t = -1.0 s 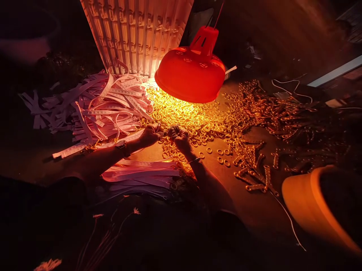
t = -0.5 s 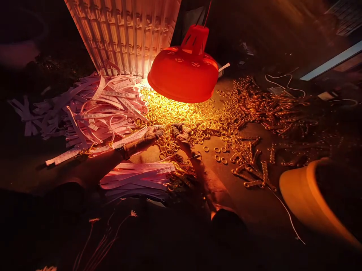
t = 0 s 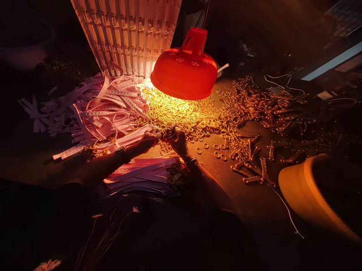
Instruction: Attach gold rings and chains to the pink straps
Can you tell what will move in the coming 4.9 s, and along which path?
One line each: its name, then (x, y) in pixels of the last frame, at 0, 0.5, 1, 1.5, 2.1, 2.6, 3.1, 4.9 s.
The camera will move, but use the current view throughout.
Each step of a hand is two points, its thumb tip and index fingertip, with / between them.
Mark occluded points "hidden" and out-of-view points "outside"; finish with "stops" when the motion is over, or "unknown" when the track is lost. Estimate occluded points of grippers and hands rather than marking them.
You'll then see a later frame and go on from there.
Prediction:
pink strap: (133, 140) (133, 139) (134, 139) (134, 140) (138, 142) (139, 151) (154, 176) (136, 167)
gold chain piece: (162, 135) (161, 137) (159, 135) (157, 134) (163, 137) (166, 141) (179, 161) (181, 163)
small metal pliers: (171, 134) (169, 134) (175, 122) (171, 132) (171, 136) (171, 141) (169, 163) (242, 156)
left hand: (161, 138)/(158, 138) (168, 134)/(161, 139) unknown
right hand: (164, 131)/(168, 137) (163, 131)/(166, 137) (172, 118)/(173, 123) (167, 127)/(170, 134) unknown

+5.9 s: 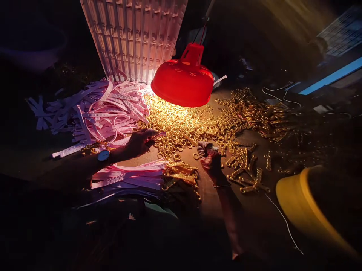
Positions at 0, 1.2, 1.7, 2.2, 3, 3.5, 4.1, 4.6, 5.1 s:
pink strap: (127, 140) (135, 141) (135, 139) (137, 138) (134, 142) (135, 143) (140, 159) (139, 156) (144, 157)
gold chain piece: (201, 145) (151, 142) (160, 135) (153, 149) (161, 142) (163, 141) (165, 140) (160, 139) (164, 140)
small metal pliers: (208, 149) (173, 119) (170, 133) (171, 135) (170, 141) (169, 141) (179, 128) (170, 137) (170, 138)
left hand: (153, 140)/(156, 134) (155, 139)/(154, 141) (165, 134)/(162, 136) (165, 138)/(165, 138) (163, 144)/(160, 144) (162, 142)/(159, 143) (162, 139)/(158, 142) (162, 134)/(162, 137) (167, 140)/(160, 143)
right hand: (197, 147)/(197, 146) (168, 118)/(166, 118) (166, 131)/(165, 131) (167, 133)/(166, 132) (165, 135)/(164, 137) (164, 138)/(166, 143) (179, 121)/(176, 126) (165, 131)/(168, 138) (165, 132)/(167, 139)

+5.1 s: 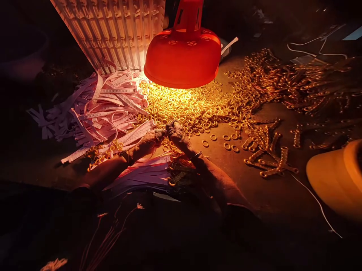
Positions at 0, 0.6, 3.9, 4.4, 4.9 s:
pink strap: (148, 153) (137, 156) (142, 164) stops
gold chain piece: (166, 132) (167, 140) (186, 157) stops
gold chain piece: hidden hidden (157, 141) (149, 138) (154, 138)
small metal pliers: (173, 129) (171, 141) hidden (173, 106) hidden
left hand: (168, 133)/(162, 137) (166, 139)/(159, 144) (161, 145)/(158, 143) (159, 135)/(157, 134) (159, 138)/(159, 139)
right hand: (166, 123)/(169, 130) (161, 151)/(165, 145) unknown

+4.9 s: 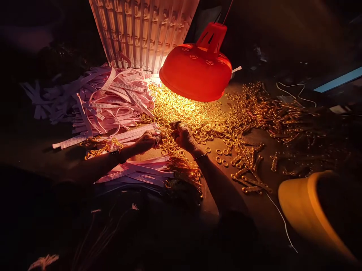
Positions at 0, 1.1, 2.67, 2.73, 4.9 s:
pink strap: (136, 137) (137, 139) (140, 136) (140, 137) (149, 160)
gold chain piece: (157, 139) (164, 141) (166, 136) (166, 136) (173, 166)
small metal pliers: hidden (170, 141) (174, 136) (174, 136) (172, 157)
left hand: (162, 140)/(162, 142) (166, 142)/(162, 146) (170, 132)/(165, 135) (171, 133)/(167, 137) unknown

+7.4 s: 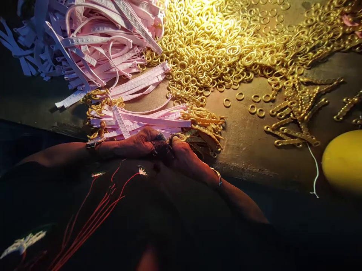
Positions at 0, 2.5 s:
small metal pliers: (171, 145) (245, 80)
left hand: (173, 150)/(165, 155) (143, 74)/(147, 79)
right hand: (163, 151)/(171, 151) (232, 81)/(229, 77)

